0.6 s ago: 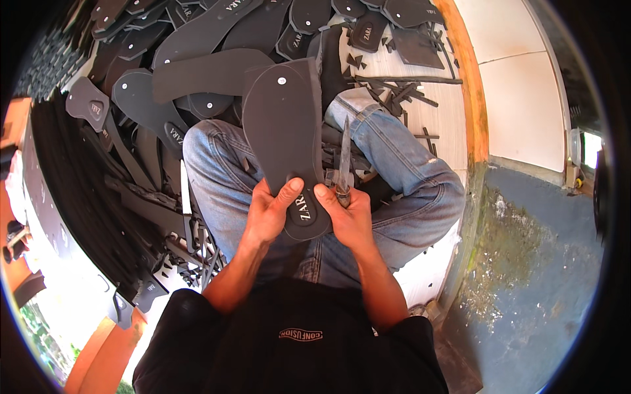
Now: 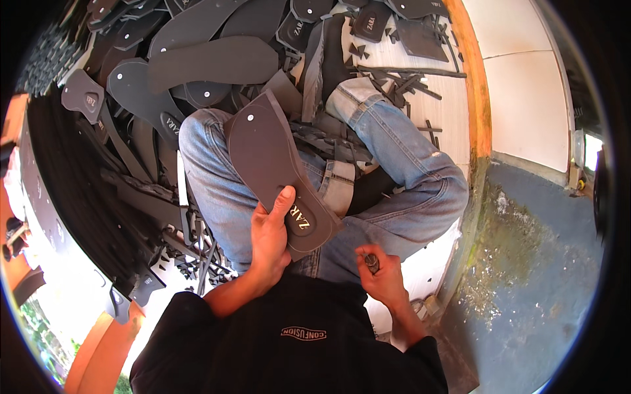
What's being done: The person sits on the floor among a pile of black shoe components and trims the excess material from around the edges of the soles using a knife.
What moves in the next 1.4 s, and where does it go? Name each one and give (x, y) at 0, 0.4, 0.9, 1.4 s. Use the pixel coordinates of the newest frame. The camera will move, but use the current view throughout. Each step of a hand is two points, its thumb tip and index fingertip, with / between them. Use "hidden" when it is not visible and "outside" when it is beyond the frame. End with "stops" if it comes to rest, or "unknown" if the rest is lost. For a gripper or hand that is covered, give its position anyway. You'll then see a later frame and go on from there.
trimming knife: (371, 260) (368, 262) (361, 259) (343, 234)
right hand: (359, 260)/(361, 254) (363, 263)/(360, 257) (355, 262)/(355, 257) (344, 240)/(347, 239)

